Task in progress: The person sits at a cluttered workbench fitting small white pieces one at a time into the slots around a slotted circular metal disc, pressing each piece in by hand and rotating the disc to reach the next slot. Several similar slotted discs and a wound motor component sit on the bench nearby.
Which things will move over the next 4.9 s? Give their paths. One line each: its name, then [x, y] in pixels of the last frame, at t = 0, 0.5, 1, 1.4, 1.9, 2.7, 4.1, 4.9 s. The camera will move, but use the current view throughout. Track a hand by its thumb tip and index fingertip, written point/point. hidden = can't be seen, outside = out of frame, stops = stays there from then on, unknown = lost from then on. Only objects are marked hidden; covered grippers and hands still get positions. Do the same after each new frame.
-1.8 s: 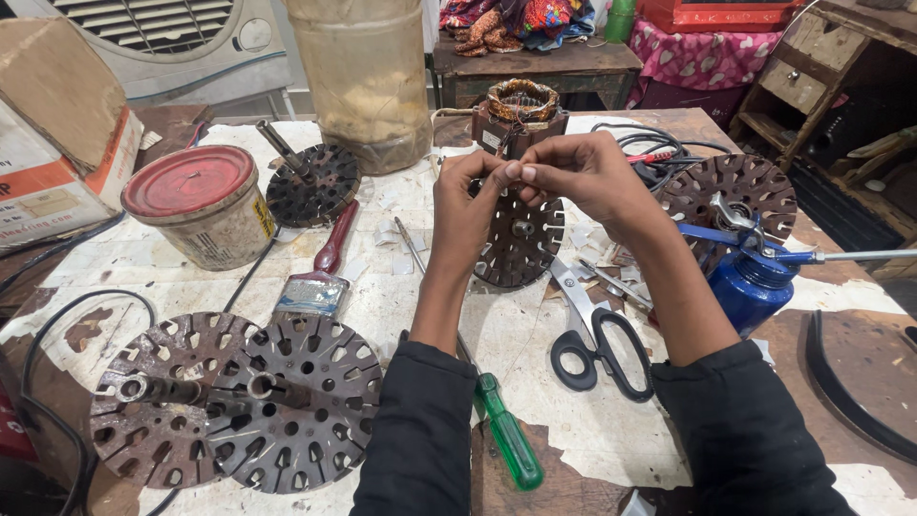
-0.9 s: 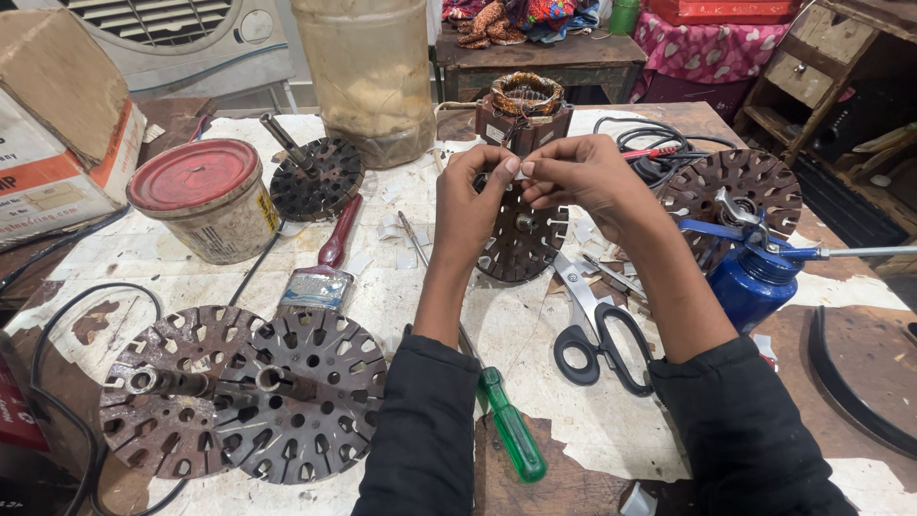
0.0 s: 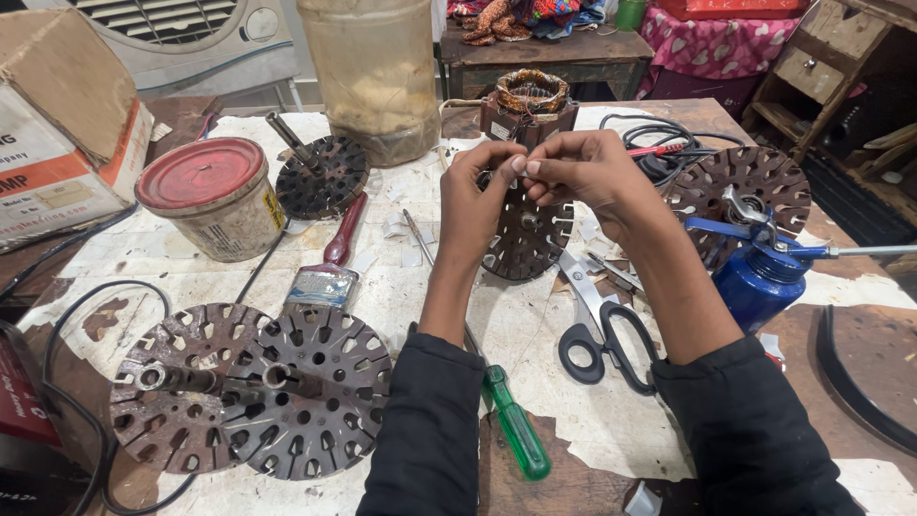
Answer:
left hand: [523, 161]/[520, 153] [503, 147]/[506, 131] [487, 154]/[497, 161] [504, 155]/[511, 161] [520, 153]/[524, 156] [518, 150]/[522, 156] [509, 148]/[518, 167] [506, 134]/[522, 162]
right hand: [534, 164]/[528, 166] [528, 169]/[527, 172] [530, 161]/[528, 162] [528, 166]/[529, 163] [541, 167]/[548, 160] [537, 159]/[542, 154] [529, 163]/[536, 151] [535, 157]/[536, 149]

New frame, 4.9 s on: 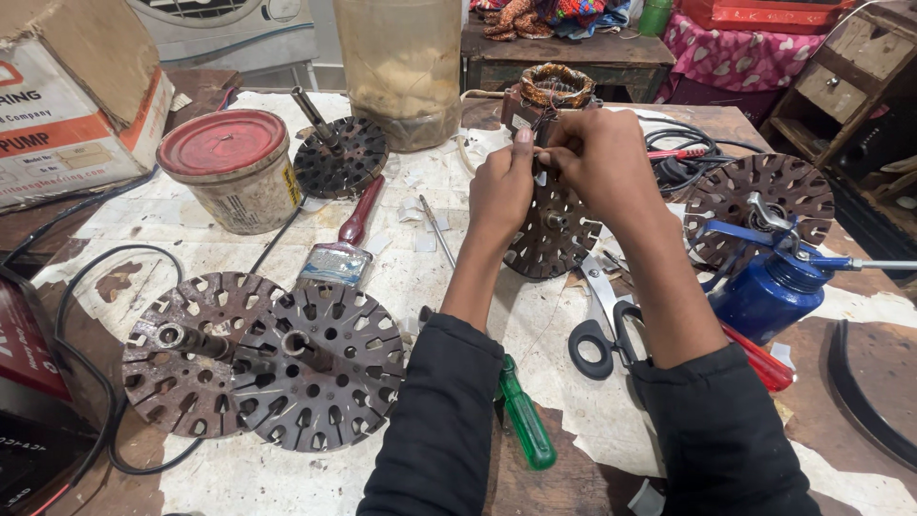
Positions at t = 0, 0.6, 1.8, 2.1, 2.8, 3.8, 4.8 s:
small white insulation piece: hidden [542, 163] [544, 163] [542, 164] [541, 164] [535, 163] [562, 174]
left hand: [525, 130]/[538, 159] [526, 153]/[535, 159] [531, 153]/[539, 160] [532, 150]/[540, 158] [526, 153]/[533, 159] [522, 153]/[533, 161] [529, 150]/[530, 160]
right hand: [553, 155]/[555, 146] [556, 166]/[554, 161] [553, 161]/[554, 153] [554, 162]/[551, 147] [547, 166]/[551, 148] [544, 155]/[546, 150] [572, 172]/[571, 165]

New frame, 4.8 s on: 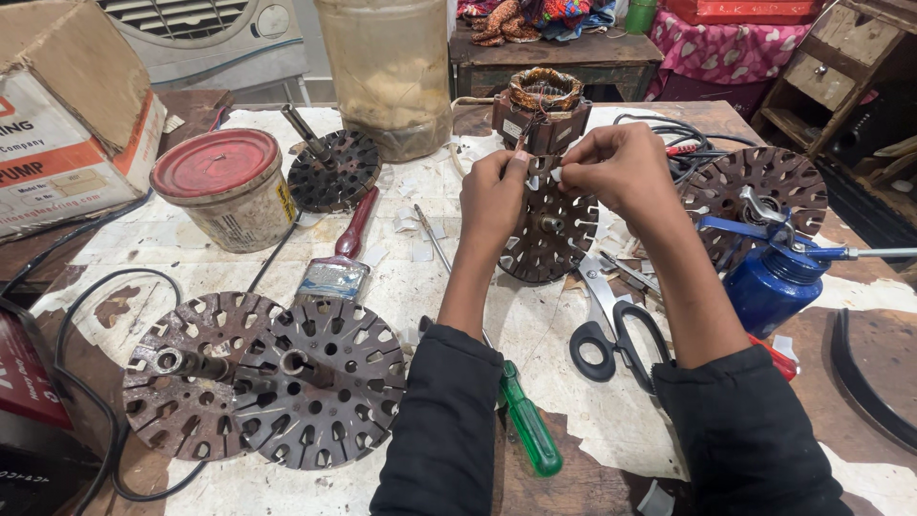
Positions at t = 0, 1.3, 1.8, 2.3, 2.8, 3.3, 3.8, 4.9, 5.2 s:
slotted metal disc with white inserts: [549, 225] [547, 228] [541, 228] [537, 227] [535, 229] [538, 226] [497, 206] [519, 228] [530, 221]
small white insulation piece: [556, 175] [541, 177] [545, 180] [539, 181] [532, 182] [536, 180] hidden hidden hidden
small white insulation piece: hidden hidden hidden hidden hidden hidden hidden [500, 177] [524, 154]
left hand: [522, 153]/[524, 163] [519, 151]/[522, 171] [520, 156]/[520, 165] [545, 186]/[519, 171] [524, 168]/[519, 174] [530, 166]/[519, 182] [462, 154]/[459, 157] [486, 157]/[491, 148] [507, 154]/[512, 153]
right hand: [566, 172]/[565, 166] [550, 174]/[552, 172] [559, 168]/[570, 160] [551, 190]/[553, 165] [548, 187]/[547, 163] [570, 163]/[559, 161] [593, 235]/[600, 212] [509, 173]/[503, 166] [532, 150]/[529, 142]

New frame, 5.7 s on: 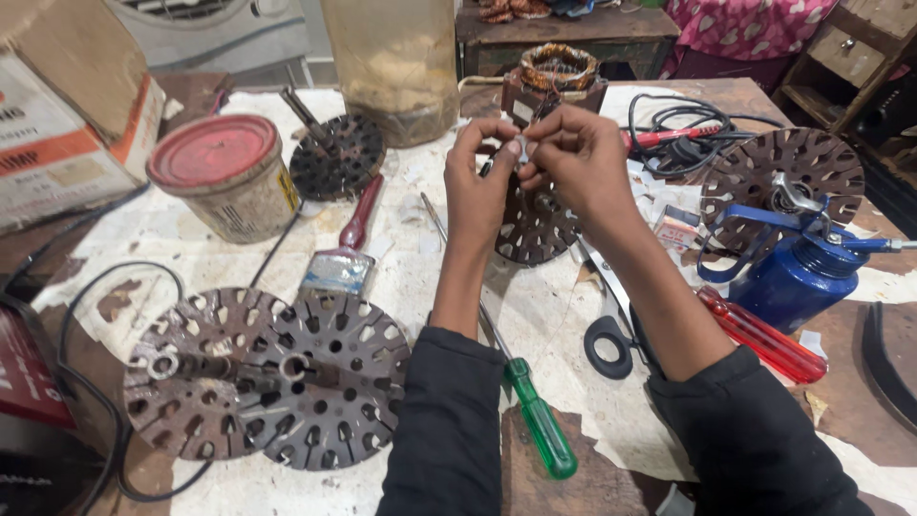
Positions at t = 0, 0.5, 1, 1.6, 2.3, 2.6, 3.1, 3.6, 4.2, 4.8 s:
slotted metal disc with white inserts: [534, 215] [539, 209] [538, 209] [547, 203] [548, 209] [553, 214] stops
small white insulation piece: [521, 149] [528, 150] [524, 145] [536, 147] [540, 151] [544, 165] [550, 170] [550, 168] hidden hidden
left hand: [516, 144]/[513, 135] [521, 141]/[519, 137] [520, 138]/[517, 132] [511, 144]/[514, 125] [522, 137]/[526, 139] [521, 140]/[539, 139] [529, 142]/[547, 145] [528, 143]/[545, 145] [559, 150]/[548, 151] [554, 148]/[539, 158]
right hand: [533, 146]/[531, 139] [547, 144]/[537, 114] [526, 171]/[520, 131] [550, 151]/[551, 137] [548, 146]/[552, 138] [551, 148]/[553, 137] [561, 160]/[557, 142] [558, 153]/[553, 132] [565, 153]/[552, 130] [579, 158]/[547, 134]

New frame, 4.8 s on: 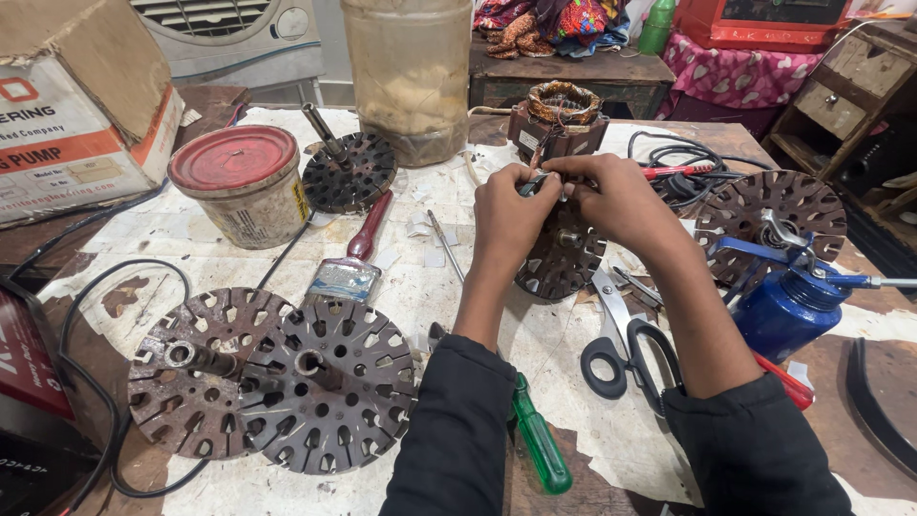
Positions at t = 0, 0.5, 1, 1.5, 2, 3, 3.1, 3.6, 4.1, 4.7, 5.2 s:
slotted metal disc with white inserts: [559, 241] [555, 238] [547, 242] [549, 241] [546, 241] [543, 243] [541, 243] [542, 243] [544, 241] [550, 239] [539, 240]
left hand: [556, 177]/[540, 186] [517, 153]/[538, 170] [519, 184]/[529, 186] [520, 180]/[529, 185] [520, 179]/[529, 186] [521, 182]/[526, 191] [522, 180]/[528, 190] [525, 182]/[531, 189] [519, 176]/[530, 192] [554, 194]/[537, 169] [535, 184]/[502, 162]
right hand: [579, 188]/[549, 164] [560, 182]/[546, 171] [545, 176]/[531, 171] [553, 174]/[534, 168] [550, 175]/[534, 169] [546, 173]/[529, 178] [546, 174]/[530, 183] [553, 192]/[529, 175] [562, 198]/[531, 174] [568, 183]/[559, 164] [564, 191]/[557, 203]

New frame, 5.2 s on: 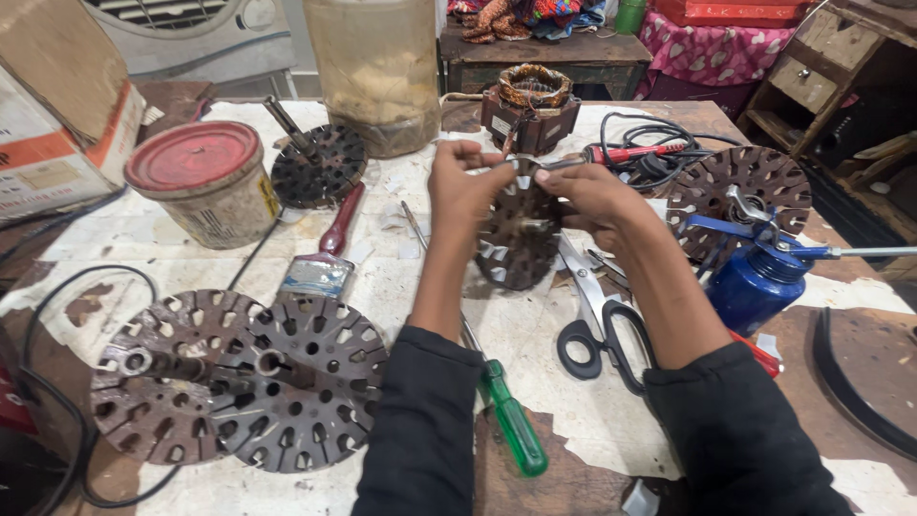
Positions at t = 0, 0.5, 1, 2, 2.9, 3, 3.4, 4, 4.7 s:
slotted metal disc with white inserts: [519, 225] [515, 220] [516, 217] [521, 218] [518, 219] [518, 219] [513, 222] [484, 204] [485, 203]
small white insulation piece: hidden hidden hidden [556, 155] [567, 151] [584, 164] hidden hidden hidden
left hand: [511, 169]/[477, 148] [505, 153]/[475, 166] [480, 149]/[485, 179] [504, 141]/[512, 129] [506, 151]/[499, 148] [511, 152]/[504, 147] [510, 161]/[492, 158] [457, 153]/[447, 148] [457, 152]/[446, 155]
right hand: [541, 175]/[535, 188] [572, 214]/[586, 192] [584, 202]/[589, 200] [564, 154]/[563, 155] [586, 156]/[585, 143] [604, 161]/[599, 151] [598, 237]/[606, 214] [596, 193]/[595, 169] [541, 245]/[541, 225]

